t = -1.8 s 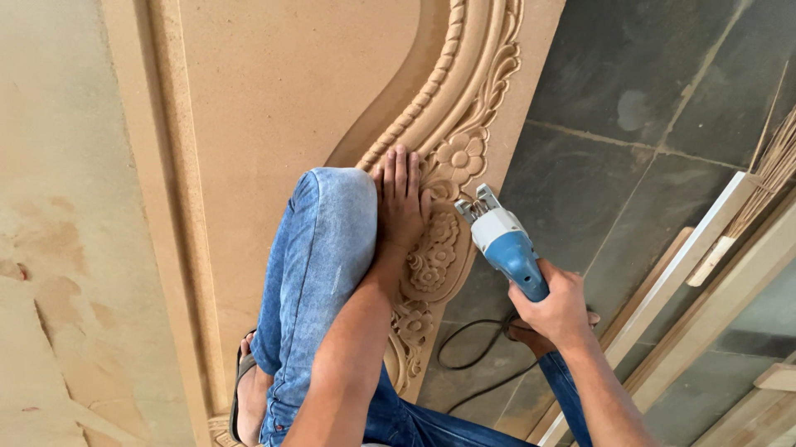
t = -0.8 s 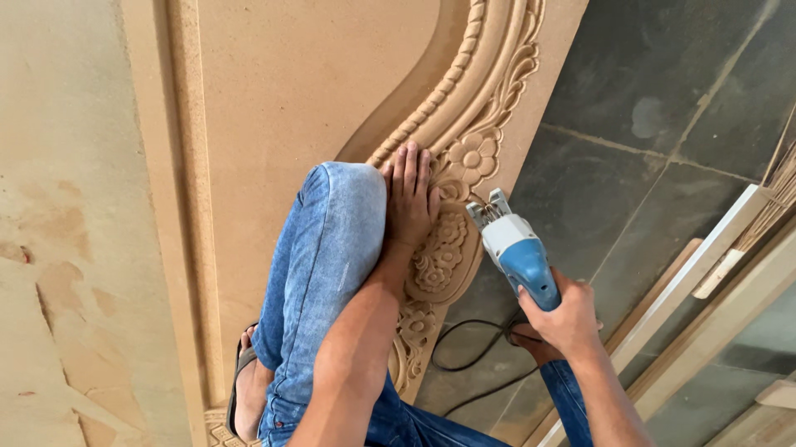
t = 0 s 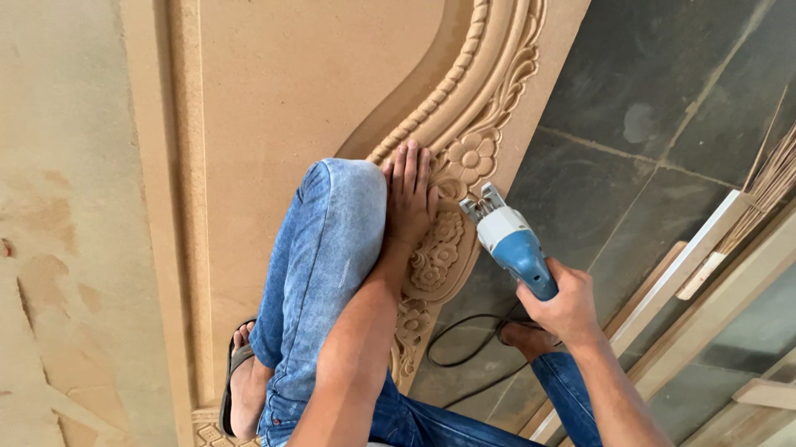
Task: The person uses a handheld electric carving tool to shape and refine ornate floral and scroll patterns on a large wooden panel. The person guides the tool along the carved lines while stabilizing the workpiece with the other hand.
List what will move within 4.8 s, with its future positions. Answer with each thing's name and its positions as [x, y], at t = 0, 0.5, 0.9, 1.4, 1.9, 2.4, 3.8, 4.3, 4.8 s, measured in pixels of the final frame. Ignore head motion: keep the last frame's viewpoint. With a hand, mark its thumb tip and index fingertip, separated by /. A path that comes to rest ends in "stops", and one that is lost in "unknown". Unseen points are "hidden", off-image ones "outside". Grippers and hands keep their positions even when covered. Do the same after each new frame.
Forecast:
blue and silver corded jigsaw: [512, 243] [513, 241] [511, 238] [512, 234] [512, 233] [512, 230] [511, 227] stops
right hand: [521, 281]/[534, 276] [522, 277]/[532, 265] [522, 276]/[530, 261] [523, 274]/[532, 257] [530, 273]/[536, 253] [530, 270]/[538, 256] [526, 266]/[531, 248] [518, 254]/[531, 235] [524, 255]/[533, 238]

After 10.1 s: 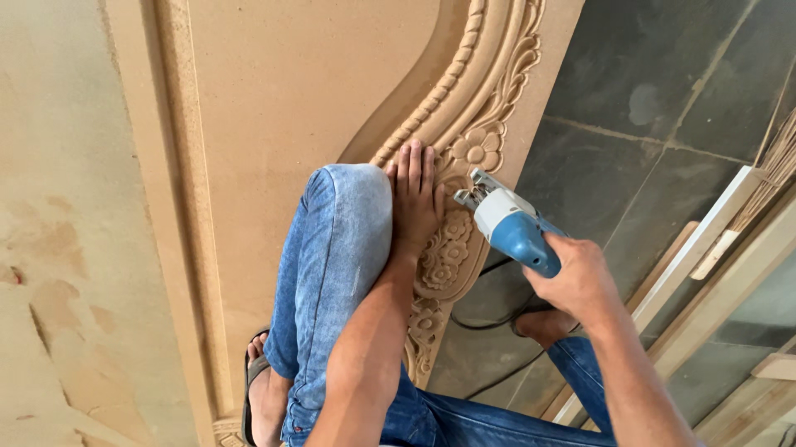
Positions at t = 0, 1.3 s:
right hand: [527, 265]/[532, 245] [513, 264]/[524, 261]

